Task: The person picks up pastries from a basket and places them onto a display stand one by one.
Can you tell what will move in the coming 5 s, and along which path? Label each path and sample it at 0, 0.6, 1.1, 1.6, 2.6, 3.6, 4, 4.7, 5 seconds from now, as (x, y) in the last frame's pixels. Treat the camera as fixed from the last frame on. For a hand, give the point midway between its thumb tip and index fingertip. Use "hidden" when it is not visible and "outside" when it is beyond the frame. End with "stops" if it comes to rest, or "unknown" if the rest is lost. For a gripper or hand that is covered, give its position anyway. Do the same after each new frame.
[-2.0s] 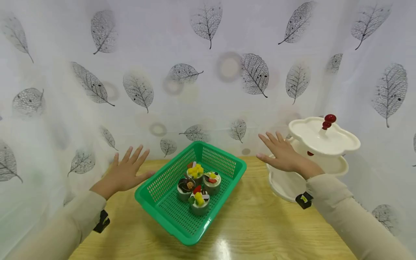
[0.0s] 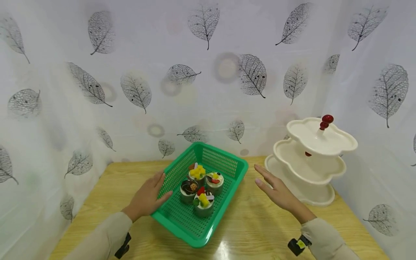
green plastic basket: (195, 195) (209, 197) (222, 198) stops
cake with red, green and yellow fruit: (203, 204) (219, 206) (232, 207) (234, 207) (234, 207) (234, 206) (234, 206) (235, 197) (240, 186)
chocolate-topped cake: (188, 191) (203, 193) (216, 193) stops
white cream cake with fruit slices: (214, 183) (229, 184) (242, 185) (245, 185) (242, 182) stops
cake with yellow mango cubes: (197, 174) (211, 175) (223, 176) stops
left hand: (167, 183) (182, 184) (196, 184) (198, 184) (199, 184) unknown
right hand: (255, 173) (258, 173) (260, 175) (258, 177) (234, 193) (235, 202) (235, 203) (235, 196) (240, 185)

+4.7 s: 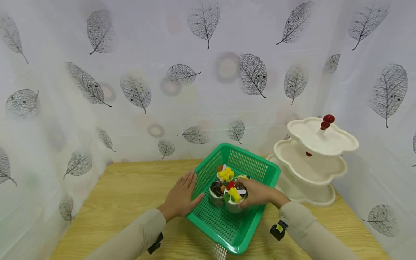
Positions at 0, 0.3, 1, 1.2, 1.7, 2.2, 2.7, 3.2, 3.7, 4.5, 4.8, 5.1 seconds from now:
cake with red, green and yellow fruit: (235, 198) (241, 186) (278, 144) (293, 135) (338, 121) (357, 123) (351, 131) (347, 133) stops
right hand: (235, 196) (241, 185) (277, 142) (294, 133) (341, 121) (358, 119) (350, 128) (346, 130) (348, 132) (363, 128) (363, 120) (331, 122)

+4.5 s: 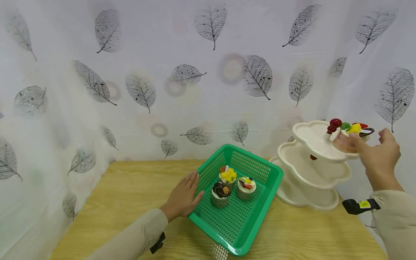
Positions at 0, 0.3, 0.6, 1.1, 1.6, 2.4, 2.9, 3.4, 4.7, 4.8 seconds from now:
chocolate-topped cake: (220, 194) (220, 194) (220, 194) (220, 194) (220, 194) (220, 194) (222, 193) (221, 193) (222, 190) (224, 187)
right hand: (369, 132) (369, 124) (337, 125) (272, 146) (238, 173) (224, 191) (223, 193) (222, 194) (222, 190) (224, 186)

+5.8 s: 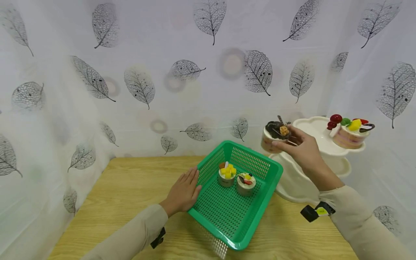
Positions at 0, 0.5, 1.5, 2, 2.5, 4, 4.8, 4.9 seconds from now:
chocolate-topped cake: (276, 136) (322, 124) (333, 136) stops
right hand: (281, 133) (329, 123) (337, 133) (336, 134) (333, 135) (320, 141) (248, 173) (246, 174)

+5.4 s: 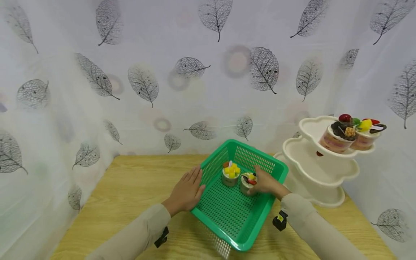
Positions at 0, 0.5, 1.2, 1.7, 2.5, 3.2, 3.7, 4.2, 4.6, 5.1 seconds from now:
white cream cake with fruit slices: (249, 183) (249, 183) (249, 182) (253, 177) (260, 163) (277, 160) (292, 163) (305, 164) (315, 166) (324, 167)
right hand: (251, 179) (250, 184) (252, 181) (254, 177) (260, 160) (280, 157) (295, 160) (311, 162) (320, 163) (329, 165)

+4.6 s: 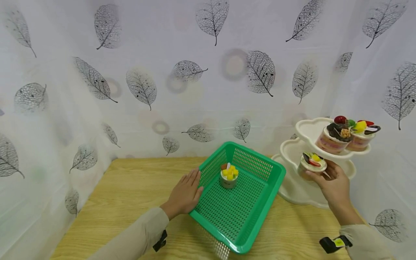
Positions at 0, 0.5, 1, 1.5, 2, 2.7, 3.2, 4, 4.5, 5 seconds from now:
white cream cake with fruit slices: (312, 167) (320, 168) stops
right hand: (317, 164) (325, 166) (325, 168) (325, 169) (324, 168) (330, 170) (297, 162) (237, 148) (229, 164) (230, 174)

